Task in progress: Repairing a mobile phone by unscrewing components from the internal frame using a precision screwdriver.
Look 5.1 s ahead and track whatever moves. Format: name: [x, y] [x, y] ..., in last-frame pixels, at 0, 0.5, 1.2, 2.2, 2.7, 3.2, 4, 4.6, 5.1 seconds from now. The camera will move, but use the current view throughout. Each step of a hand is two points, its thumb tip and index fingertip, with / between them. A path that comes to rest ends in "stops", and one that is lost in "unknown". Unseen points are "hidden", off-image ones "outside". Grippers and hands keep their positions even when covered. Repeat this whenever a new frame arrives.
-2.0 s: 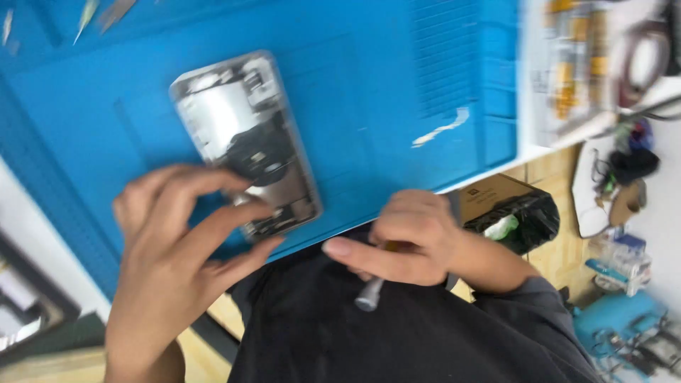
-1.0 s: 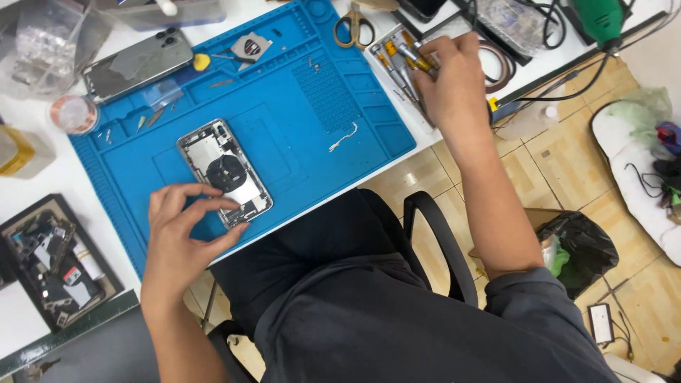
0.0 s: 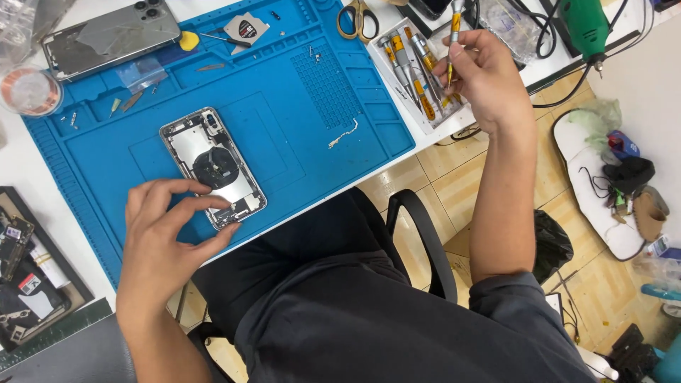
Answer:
silver and yellow screwdriver marked Y: [454, 37] [335, 69] [323, 74] [277, 176] [299, 193] [304, 195] [301, 194] [301, 180] [197, 175]
left hand: [237, 228]/[228, 206] [233, 224]/[220, 204] [211, 211]/[178, 196] [241, 247]/[214, 244] [236, 259]/[209, 256] [230, 258]/[202, 256] [232, 248]/[203, 243] [233, 240]/[191, 229] [208, 216]/[180, 197]
right hand: [453, 46]/[449, 44] [328, 109]/[332, 40] [313, 103]/[326, 30] [260, 211]/[308, 123] [273, 226]/[347, 142] [276, 226]/[351, 151] [276, 215]/[344, 163] [272, 206]/[351, 138] [207, 188]/[185, 160]

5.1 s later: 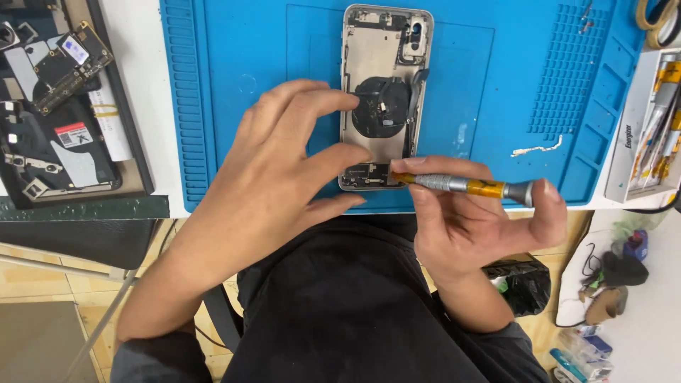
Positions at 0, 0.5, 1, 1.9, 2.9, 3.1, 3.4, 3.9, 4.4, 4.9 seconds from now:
opened silver phone housing: [383, 98] [380, 88] [379, 86] [363, 87] [348, 87] [350, 86] [351, 86] [355, 86] [349, 87] [348, 87]
silver and yellow screwdriver marked Y: [463, 185] [409, 153] [404, 157] [375, 176] [381, 182] [393, 181] [387, 185] [397, 186] [373, 180] [379, 183]
left hand: [363, 192]/[355, 157] [350, 168]/[343, 139] [351, 158]/[338, 144] [315, 129]/[317, 141] [297, 126]/[297, 144] [301, 124]/[297, 144] [300, 125]/[300, 142] [307, 126]/[305, 137] [301, 125]/[301, 142] [302, 122]/[302, 139]
right hand: [421, 182]/[529, 196] [384, 159]/[434, 149] [380, 164]/[425, 169] [379, 182]/[392, 185] [370, 184]/[402, 199] [382, 175]/[414, 197] [372, 186]/[407, 208] [388, 180]/[417, 205] [374, 181]/[390, 191] [375, 178]/[391, 198]

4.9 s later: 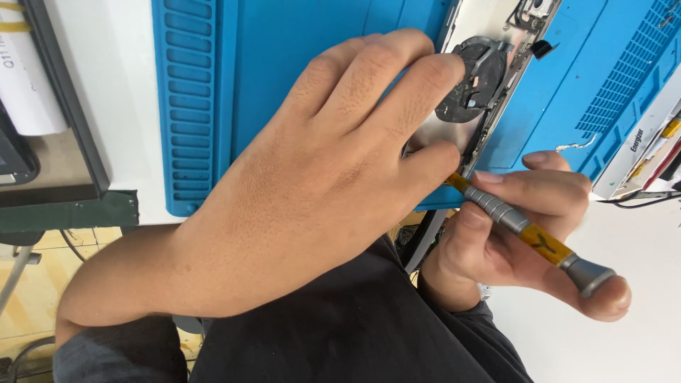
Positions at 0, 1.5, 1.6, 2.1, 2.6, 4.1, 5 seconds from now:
opened silver phone housing: [484, 68] [467, 101] stops
silver and yellow screwdriver marked Y: [524, 227] outside outside hidden hidden hidden hidden
thin metal bracket: [576, 145] [576, 145] [576, 145] [576, 145] [561, 158] [563, 153] [558, 156]
left hand: [412, 116]/[413, 146] outside outside outside outside [614, 207]/[623, 190] [618, 196]/[639, 202]
right hand: [484, 203]/[598, 280] outside outside [675, 204]/outside [638, 192]/[663, 182] [639, 188]/[653, 189] [655, 199]/[664, 197]

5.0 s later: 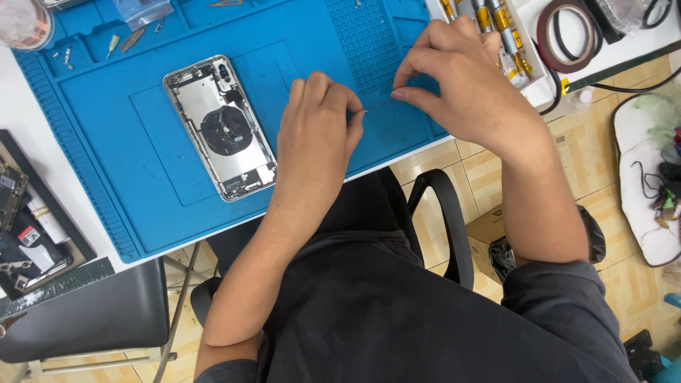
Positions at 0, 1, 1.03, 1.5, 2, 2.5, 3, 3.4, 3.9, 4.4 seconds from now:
silver screwdriver with yellow tape: [508, 34] [508, 34] [508, 34] [508, 34] [508, 34] [508, 34] [526, 19] [512, 17] [513, 25] [513, 25]
thin metal bracket: [362, 112] [251, 192] stops
left hand: [356, 116]/[354, 112] [213, 198]/[188, 197] [213, 198]/[188, 198] [214, 212]/[187, 212] outside [320, 237]/[316, 216] [261, 221]/[236, 203] [263, 200]/[241, 188] [282, 197]/[264, 180] [282, 200]/[265, 182]
right hand: [394, 97]/[402, 91] [252, 170]/[263, 170] [252, 170]/[263, 171] [246, 163]/[256, 162] [358, 221]/[345, 220] [531, 43]/[520, 30] [544, 41]/[552, 9] [528, 31]/[528, 24] [542, 31]/[546, 15] [498, 59]/[512, 42]

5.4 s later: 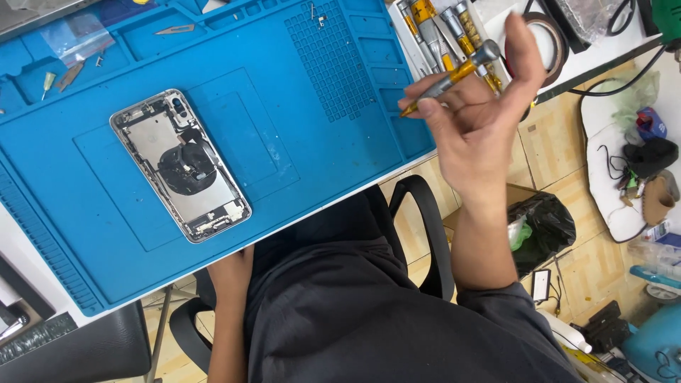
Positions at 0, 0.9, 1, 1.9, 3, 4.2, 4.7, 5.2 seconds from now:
opened silver phone housing: [181, 165] [181, 165] [181, 165] [181, 165] [181, 165] [172, 153] stops
silver and yellow screwdriver marked Y: [452, 78] [352, 218] [343, 228] [339, 232] [352, 225] [195, 174] [186, 176] [187, 181]
left hand: [263, 230]/[247, 208] [302, 312]/[257, 285] [292, 318]/[256, 298] [268, 313]/[234, 317] [270, 300]/[231, 297] [213, 222]/[204, 202] [210, 218]/[202, 200] [206, 216]/[201, 201]
right hand: [423, 92]/[515, 32] [339, 259]/[408, 143] [329, 268]/[399, 155] [314, 271]/[405, 171] [317, 262]/[433, 178] [216, 184]/[169, 161] [207, 184]/[154, 169] [210, 183]/[149, 177]

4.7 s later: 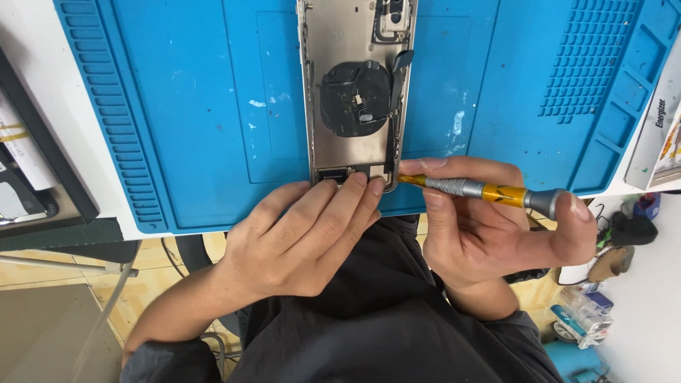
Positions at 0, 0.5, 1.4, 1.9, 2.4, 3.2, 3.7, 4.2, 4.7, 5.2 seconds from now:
opened silver phone housing: [354, 87] [354, 88] [354, 84] [351, 84] [351, 91] [360, 114] stops
silver and yellow screwdriver marked Y: [479, 190] [461, 191] [423, 207] [434, 221] [439, 220] outside outside outside [622, 337] [621, 350]
left hand: [377, 207]/[379, 181] [372, 201]/[375, 180] [369, 191]/[351, 185] [350, 205]/[361, 197] [349, 232]/[353, 233] [451, 323]/[448, 331] [451, 288]/[438, 290] [497, 320]/[501, 310] outside outside
right hand: [436, 182]/[554, 213] [424, 174]/[516, 213] [419, 225]/[463, 248] [400, 205]/[417, 193] [400, 196]/[406, 189] outside outside [667, 218]/outside [581, 353]/outside [565, 359]/outside

